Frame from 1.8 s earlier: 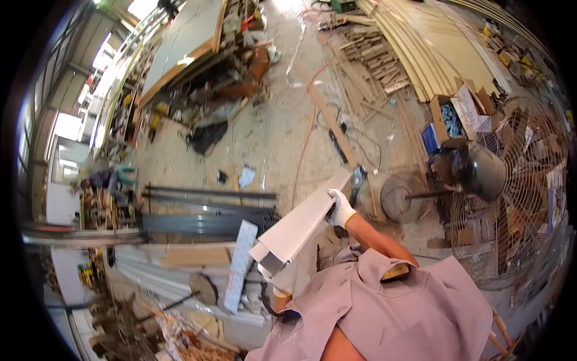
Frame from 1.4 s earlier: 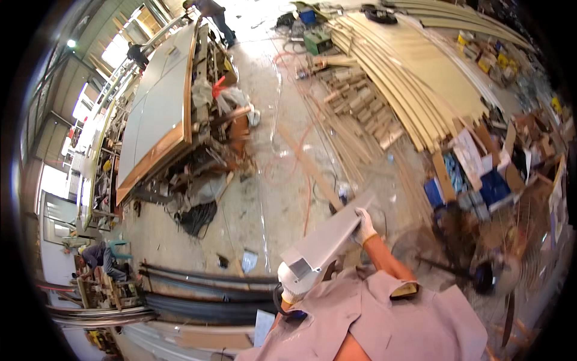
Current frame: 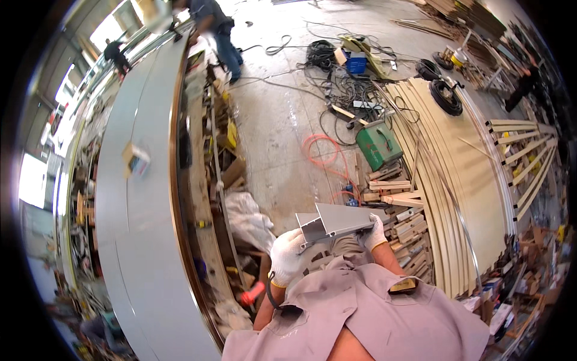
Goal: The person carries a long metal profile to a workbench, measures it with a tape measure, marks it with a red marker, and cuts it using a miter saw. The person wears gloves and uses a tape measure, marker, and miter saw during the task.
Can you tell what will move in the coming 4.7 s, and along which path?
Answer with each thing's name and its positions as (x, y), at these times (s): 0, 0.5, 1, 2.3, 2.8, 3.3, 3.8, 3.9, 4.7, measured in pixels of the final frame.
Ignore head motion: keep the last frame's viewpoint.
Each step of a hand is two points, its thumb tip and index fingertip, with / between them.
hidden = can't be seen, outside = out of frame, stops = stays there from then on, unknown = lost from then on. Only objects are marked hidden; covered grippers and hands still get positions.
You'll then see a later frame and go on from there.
long grey metal profile: (338, 222) (295, 94) (283, 37) outside outside outside outside outside (185, 2)
left hand: (319, 245)/(317, 232) (269, 83)/(269, 76) (266, 20)/(266, 16) outside outside outside (195, 4)/(196, 5) (194, 5)/(194, 6) (181, 7)/(180, 9)
right hand: (370, 212)/(364, 214) (319, 104)/(313, 108) (304, 51)/(300, 55) outside outside outside outside outside (189, 0)/(188, 1)

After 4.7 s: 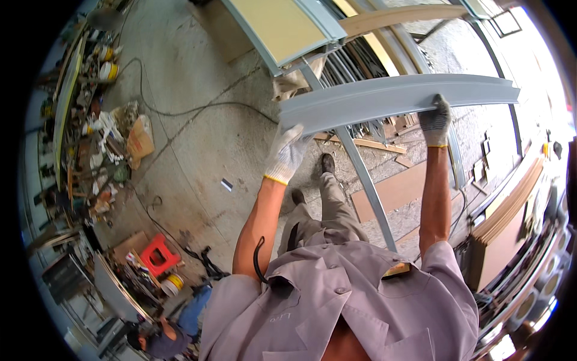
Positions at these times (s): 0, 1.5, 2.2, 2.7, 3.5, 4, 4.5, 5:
long grey metal profile: (401, 96) (380, 48) (382, 45) (383, 43) (390, 45) stops
left hand: (300, 125)/(300, 109) (317, 74)/(308, 75) (309, 72)/(305, 73) (310, 70)/(308, 76) (290, 82)/(295, 82) (292, 80)/(293, 81) (295, 78)/(294, 76) (291, 81)/(293, 82)
right hand: (440, 96)/(435, 91) (432, 37)/(423, 38) (431, 32)/(424, 35) (428, 31)/(418, 36) (416, 37)/(408, 41) (415, 38)/(404, 49) stops

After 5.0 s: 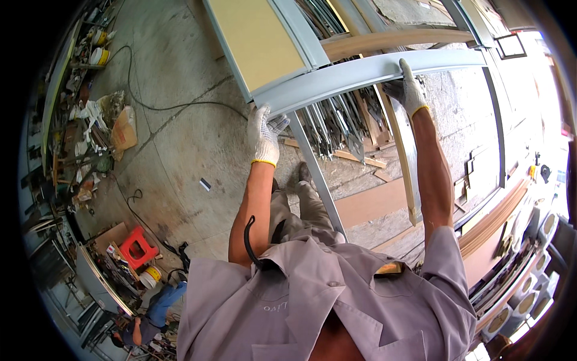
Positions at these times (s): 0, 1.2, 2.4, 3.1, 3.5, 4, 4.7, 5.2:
long grey metal profile: (374, 69) (374, 69) (388, 68) (383, 67) (384, 81) (382, 82) (384, 82) (376, 74)
left hand: (263, 106)/(266, 105) (280, 108)/(271, 106) (307, 103)/(305, 94) (302, 105)/(303, 96) (299, 110)/(302, 100) (297, 108)/(299, 99) stops
right hand: (402, 61)/(391, 70) (405, 58)/(391, 66) (404, 61)/(393, 74) (397, 65)/(391, 74) (400, 81)/(394, 85) (400, 82)/(393, 86) (401, 82)/(392, 85) (392, 72)/(393, 80)

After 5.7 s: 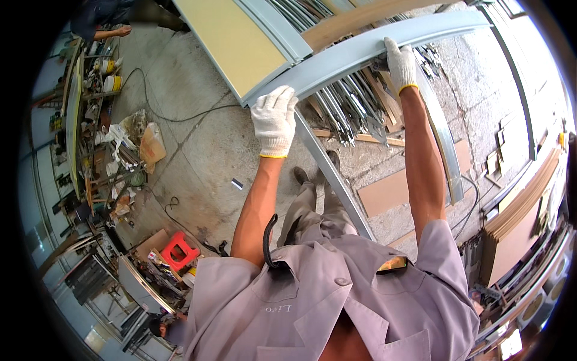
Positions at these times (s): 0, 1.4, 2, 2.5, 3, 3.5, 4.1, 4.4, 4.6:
long grey metal profile: (370, 45) (388, 41) (360, 53) (349, 52) (355, 54) (360, 52) (364, 49) (363, 48) (359, 51)
left hand: (293, 100)/(289, 91) (291, 103)/(286, 90) (279, 138)/(275, 128) (272, 118)/(273, 112) (280, 120)/(274, 110) (281, 123)/(278, 113) (268, 130)/(262, 117) (265, 125)/(259, 113) (269, 124)/(261, 112)
right hand: (384, 38)/(385, 45) (364, 111)/(363, 104) (344, 71)/(343, 77) (339, 58)/(336, 60) (337, 56)/(331, 59) (331, 57)/(327, 61) stops

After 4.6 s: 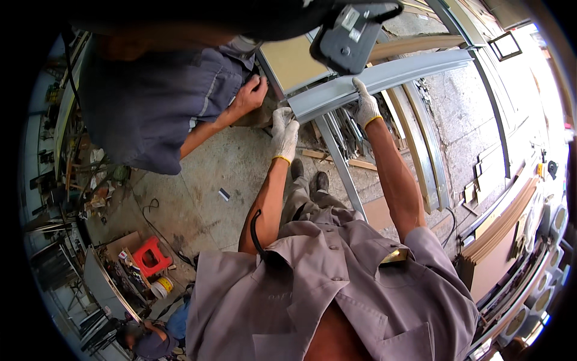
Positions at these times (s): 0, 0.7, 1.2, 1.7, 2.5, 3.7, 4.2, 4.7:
long grey metal profile: (380, 77) (383, 76) (379, 85) (384, 97) (391, 97) (401, 93) (397, 98) (397, 97)
left hand: (294, 122)/(289, 111) (296, 122)/(290, 110) (295, 127)/(292, 122) (314, 135)/(302, 128) (306, 142)/(310, 138) (294, 144)/(301, 143) (286, 126)/(301, 132) (286, 131)/(296, 136)
right hand: (356, 80)/(350, 84) (353, 78)/(348, 82) (362, 88)/(355, 91) (365, 106)/(360, 107) (364, 110)/(359, 113) (355, 116)/(357, 121) (359, 104)/(361, 121) (353, 107)/(357, 121)

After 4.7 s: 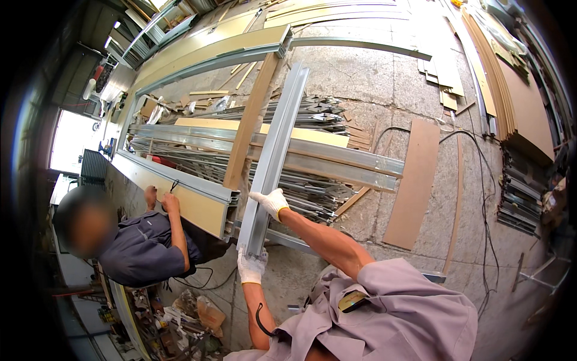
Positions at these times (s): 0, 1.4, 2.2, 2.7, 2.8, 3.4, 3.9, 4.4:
long grey metal profile: (275, 152) (244, 207) (243, 307) (283, 251) (289, 233) (311, 187) (304, 198) (259, 261)
left hand: (240, 245)/(251, 241) (223, 285)/(219, 272) (248, 354)/(238, 346) (263, 316)/(266, 307) (266, 303)/(271, 294) (261, 283)/(268, 278) (258, 285)/(267, 278) (256, 338)/(263, 321)
right hand: (252, 195)/(277, 193) (266, 167)/(259, 163) (259, 271)/(248, 260) (290, 227)/(288, 227) (298, 209)/(296, 211) (305, 193)/(311, 193) (307, 194)/(317, 193) (332, 250)/(331, 239)

